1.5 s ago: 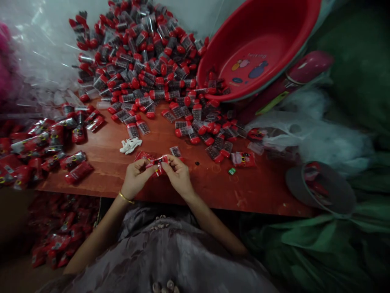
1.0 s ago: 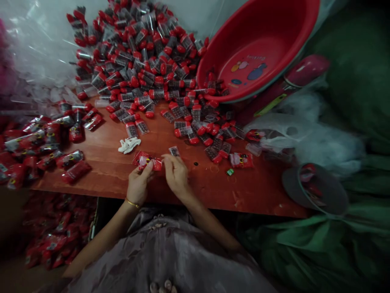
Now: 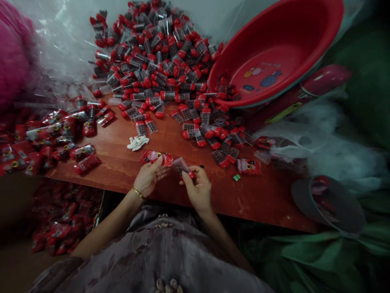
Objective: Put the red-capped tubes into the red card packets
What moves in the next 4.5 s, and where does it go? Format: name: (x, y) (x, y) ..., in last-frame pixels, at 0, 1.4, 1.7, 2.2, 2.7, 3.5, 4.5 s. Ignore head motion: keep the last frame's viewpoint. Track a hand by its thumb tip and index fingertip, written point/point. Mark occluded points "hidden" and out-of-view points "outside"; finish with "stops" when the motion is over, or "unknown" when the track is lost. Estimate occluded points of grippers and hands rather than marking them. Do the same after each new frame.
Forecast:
red card packet: (162, 160) (168, 154) (175, 159) (145, 161) (119, 162) (127, 169) hidden
left hand: (164, 156)/(164, 162) (181, 161)/(178, 161) (186, 168)/(186, 167) (193, 176)/(191, 181) (114, 171)/(117, 153) (126, 171)/(128, 165) (96, 158)/(85, 137)
right hand: (183, 173)/(186, 171) (181, 168)/(181, 165) (184, 169)/(185, 164) (180, 167)/(183, 168) (175, 168)/(174, 166) (121, 174)/(126, 168) (198, 146)/(201, 142)

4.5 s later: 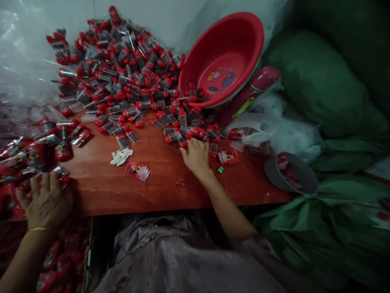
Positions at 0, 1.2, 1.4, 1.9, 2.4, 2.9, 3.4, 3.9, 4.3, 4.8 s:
red card packet: hidden (134, 167) (135, 170) (153, 166) (165, 164) (158, 167) (157, 169) (157, 167) (159, 168) (160, 170)
red-capped tube: hidden hidden hidden hidden (194, 160) (181, 164) (178, 172) (180, 179) (174, 183) (173, 179)
left hand: (75, 185)/(58, 164) (138, 168)/(140, 167) (140, 165)/(142, 164) (156, 162)/(155, 165) (166, 161)/(160, 163) (159, 162)/(152, 169) (158, 165)/(151, 172) (159, 162)/(152, 171) (160, 164)/(155, 170) (160, 164)/(157, 169)
right hand: (180, 149)/(183, 145) (144, 172)/(138, 167) (147, 170)/(146, 162) (157, 164)/(157, 172) (196, 163)/(200, 156) (196, 165)/(184, 157) (184, 173)/(175, 164) (184, 183)/(177, 172) (177, 188)/(171, 176) (175, 184)/(171, 171)

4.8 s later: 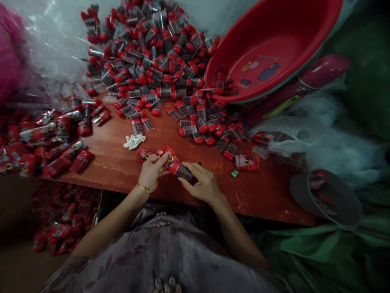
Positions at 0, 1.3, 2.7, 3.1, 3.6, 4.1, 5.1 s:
red card packet: (170, 160) (157, 156) (89, 153) (73, 159) stops
red-capped tube: (181, 171) (170, 164) hidden hidden hidden hidden hidden
red-capped tube: hidden hidden (187, 130) (179, 148) (178, 153) (178, 153) (182, 157)
left hand: (170, 154)/(167, 158) (170, 152)/(170, 155) (82, 151)/(99, 146) (147, 160)/(147, 152) (146, 161)/(142, 148) (151, 158)/(151, 158) (152, 149)/(152, 155)
right hand: (183, 176)/(181, 163) (169, 168)/(168, 154) (184, 133)/(189, 125) (185, 153)/(182, 144) (154, 161)/(148, 157) (154, 158)/(153, 157) (186, 162)/(182, 157)

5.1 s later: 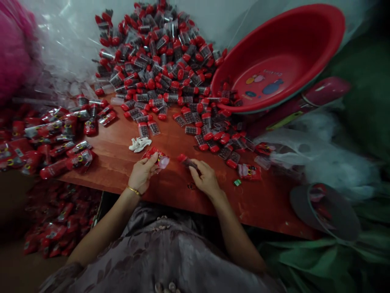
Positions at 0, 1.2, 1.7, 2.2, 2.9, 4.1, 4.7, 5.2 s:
red card packet: (159, 159) (163, 158) (164, 162) (164, 160) (148, 161) (80, 152) stops
red-capped tube: (188, 163) (176, 172) (175, 172) (173, 168) hidden hidden hidden hidden
red card packet: hidden hidden hidden hidden hidden (151, 161) (160, 163) (165, 161)
left hand: (160, 154)/(159, 159) (174, 166)/(168, 163) (178, 167)/(175, 166) (174, 163)/(175, 169) (145, 161)/(149, 166) (151, 162)/(147, 153) (163, 162)/(163, 159) (165, 157)/(161, 161)
right hand: (191, 168)/(187, 163) (181, 177)/(177, 171) (180, 174)/(176, 173) (174, 171)/(173, 169) (155, 164)/(159, 164) (158, 165)/(153, 161) (167, 163)/(167, 174) (196, 160)/(183, 156)

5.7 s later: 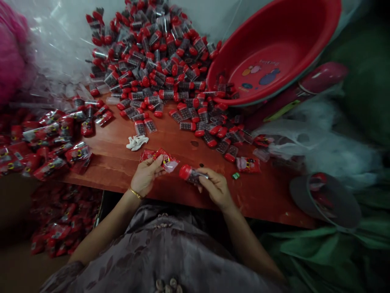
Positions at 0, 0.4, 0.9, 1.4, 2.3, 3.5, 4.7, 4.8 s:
red card packet: (167, 161) (171, 168) (165, 157) (163, 155) (104, 155) stops
red-capped tube: (192, 175) (184, 178) (177, 168) (172, 166) hidden hidden hidden hidden
red card packet: hidden hidden hidden hidden (152, 159) (154, 161) (163, 160) (166, 161)
red-capped tube: hidden hidden hidden hidden (196, 149) (180, 159) (188, 175) (186, 176)
left hand: (165, 156)/(162, 161) (169, 161)/(169, 164) (173, 161)/(169, 165) (173, 161)/(173, 166) (115, 154)/(123, 155) (154, 160)/(156, 155) (161, 156)/(158, 160) (165, 158)/(162, 161)
right hand: (198, 176)/(192, 174) (189, 175)/(184, 178) (182, 173)/(178, 170) (177, 170)/(176, 168) (191, 156)/(199, 147) (157, 160)/(157, 170) (192, 177)/(187, 174) (189, 178)/(185, 176)

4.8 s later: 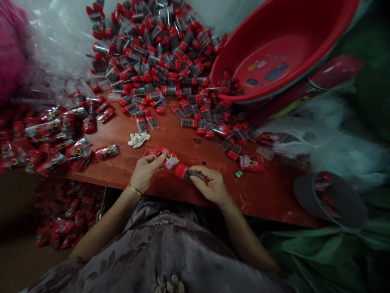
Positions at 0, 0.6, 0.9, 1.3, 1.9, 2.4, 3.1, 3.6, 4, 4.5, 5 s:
red card packet: (169, 159) (170, 162) (165, 153) (168, 148) (169, 148) (171, 149) (158, 148) (163, 151) (164, 153) (172, 156) (163, 151)
red-capped tube: (188, 173) (183, 171) (178, 165) (180, 163) (180, 161) (181, 162) (190, 168) (193, 159) (191, 162) (181, 172) (177, 163)
left hand: (167, 155)/(165, 158) (176, 163)/(173, 161) (176, 167)/(175, 164) (177, 164)/(177, 163) (173, 156)/(175, 165) (176, 158)/(178, 164) (160, 143)/(158, 146) (162, 147)/(159, 154) (163, 148)/(162, 153) (168, 153)/(166, 155) (173, 154)/(170, 154)
right hand: (191, 176)/(187, 174) (187, 170)/(181, 170) (181, 170)/(177, 165) (181, 167)/(177, 163) (183, 166)/(178, 165) (184, 165)/(179, 165) (188, 168)/(189, 168) (194, 154)/(203, 152) (191, 162)/(193, 160) (185, 166)/(186, 166) (178, 169)/(180, 159)

